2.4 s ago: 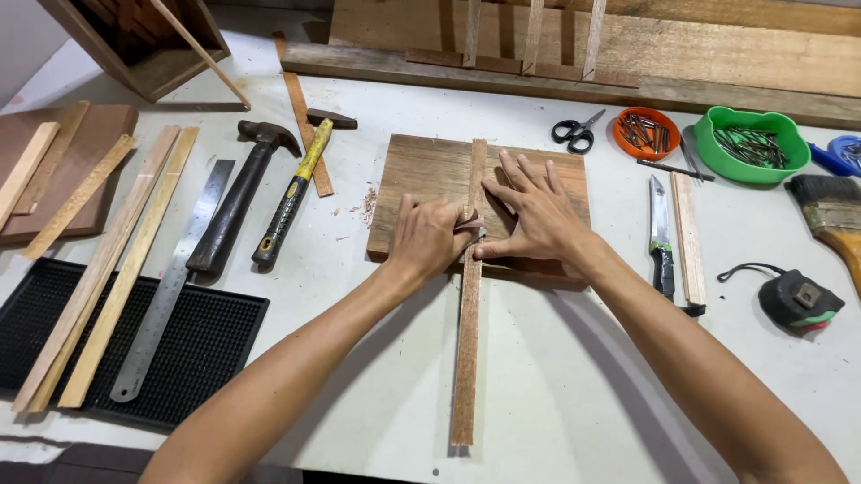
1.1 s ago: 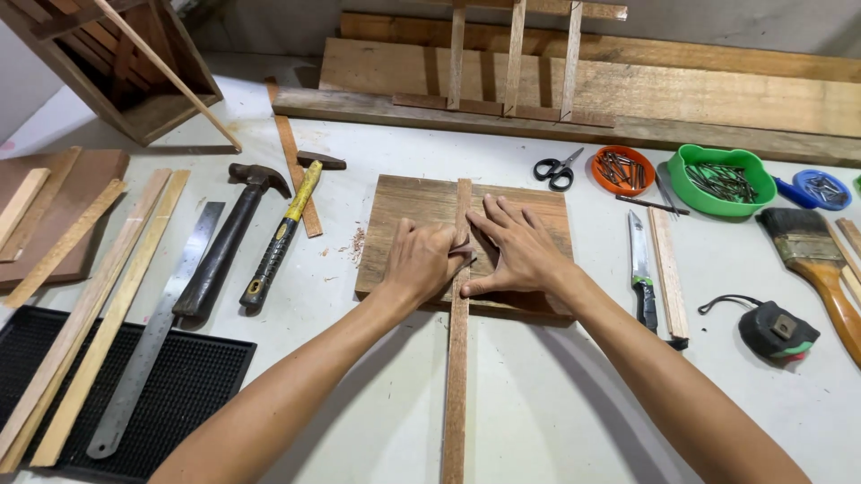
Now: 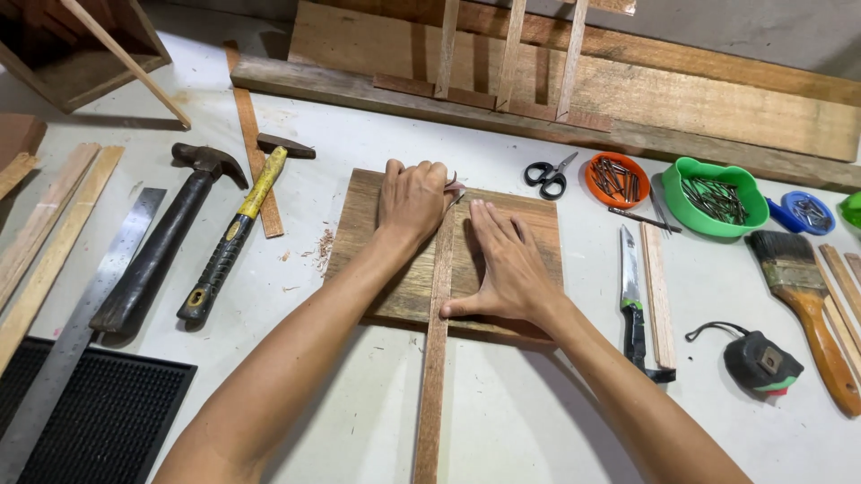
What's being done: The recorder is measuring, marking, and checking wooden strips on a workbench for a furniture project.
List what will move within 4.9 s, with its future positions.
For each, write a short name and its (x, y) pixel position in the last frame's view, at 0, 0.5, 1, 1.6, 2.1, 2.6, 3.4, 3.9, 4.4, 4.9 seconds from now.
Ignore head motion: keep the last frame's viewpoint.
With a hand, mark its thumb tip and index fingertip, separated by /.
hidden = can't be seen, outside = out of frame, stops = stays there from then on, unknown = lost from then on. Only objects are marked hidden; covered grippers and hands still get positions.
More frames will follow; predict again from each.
folded piece of sandpaper: (453, 190) (444, 284) (456, 209) (450, 234) (430, 290) (511, 308) (728, 280) (716, 278) (700, 292) (700, 292)
left hand: (455, 190)/(438, 191) (459, 300)/(431, 301) (458, 212)/(444, 215) (452, 238)/(439, 242) (431, 289)/(419, 300) (535, 303)/(536, 300) (752, 283)/(754, 276) (736, 280)/(730, 273) (717, 303)/(718, 278) (551, 311)/(539, 278)
right hand: (445, 322)/(477, 205) (448, 327)/(458, 226) (448, 326)/(479, 209) (450, 334)/(475, 218) (455, 327)/(465, 243) (517, 383)/(543, 294) (750, 325)/(783, 293) (738, 311)/(753, 282) (726, 316)/(739, 271) (558, 320)/(550, 273)

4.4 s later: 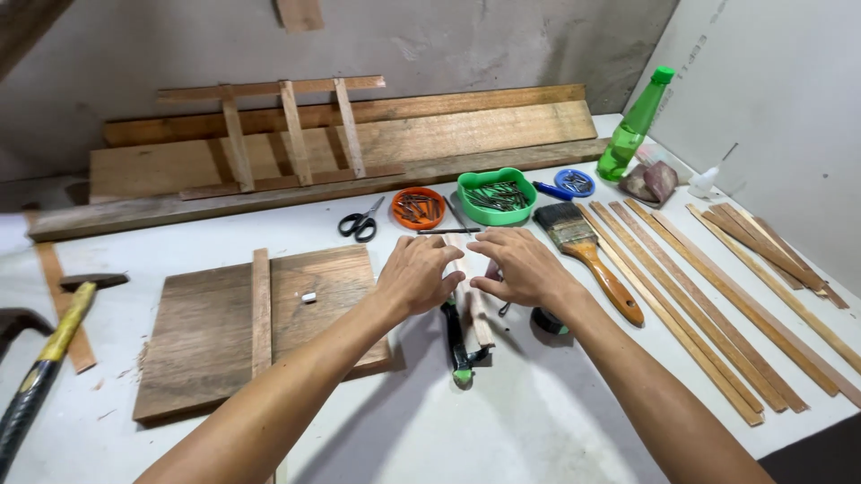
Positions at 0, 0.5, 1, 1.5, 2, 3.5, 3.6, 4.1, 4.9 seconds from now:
long thin wooden strip: (262, 360) (262, 360) (275, 402) (255, 345) (294, 307) (367, 304) (366, 299) (326, 275) (302, 294)
left hand: (461, 276)/(459, 257) (307, 335)/(295, 311) (276, 424)/(231, 416) (232, 388)/(227, 351) (261, 334)/(258, 331) (215, 371)/(208, 349) (210, 360)/(207, 338) (177, 316)/(184, 317) (147, 336)/(136, 296)
right hand: (475, 284)/(472, 246) (328, 342)/(310, 304) (264, 397)/(251, 379) (245, 352)/(225, 339) (289, 324)/(281, 312) (292, 347)/(275, 328) (295, 338)/(272, 325) (278, 298)/(267, 292) (282, 304)/(274, 281)

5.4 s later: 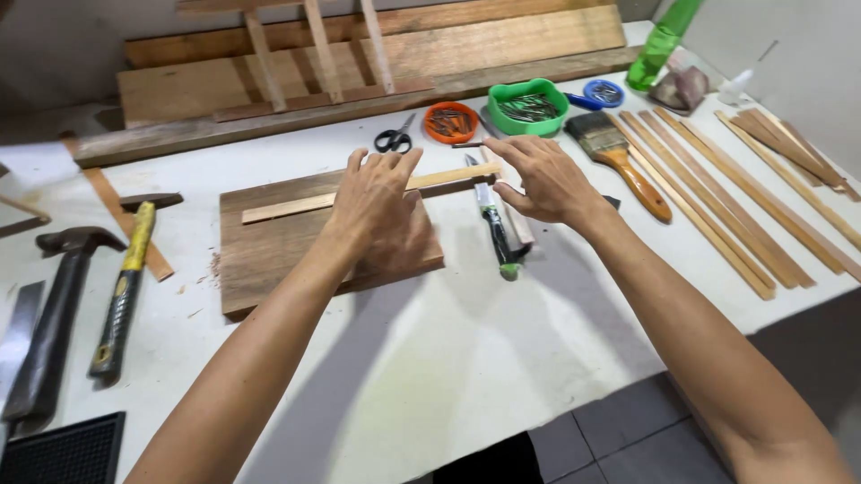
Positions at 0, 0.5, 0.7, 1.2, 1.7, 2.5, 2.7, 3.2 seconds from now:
black and green tape measure: (611, 203) (611, 203) (605, 207) (612, 204) (567, 181) (277, 225) (242, 229) (224, 214)
left hand: (416, 199)/(415, 149) (578, 210)/(588, 159) (610, 213)/(612, 163) (627, 229)/(629, 182) (588, 200)/(588, 158) (270, 256)/(266, 208) (242, 261)/(215, 210) (225, 237)/(185, 211)
right hand: (496, 189)/(488, 141) (624, 190)/(621, 154) (649, 194)/(638, 177) (653, 200)/(645, 196) (601, 179)/(594, 166) (289, 219)/(282, 208) (262, 232)/(239, 199) (215, 262)/(191, 184)

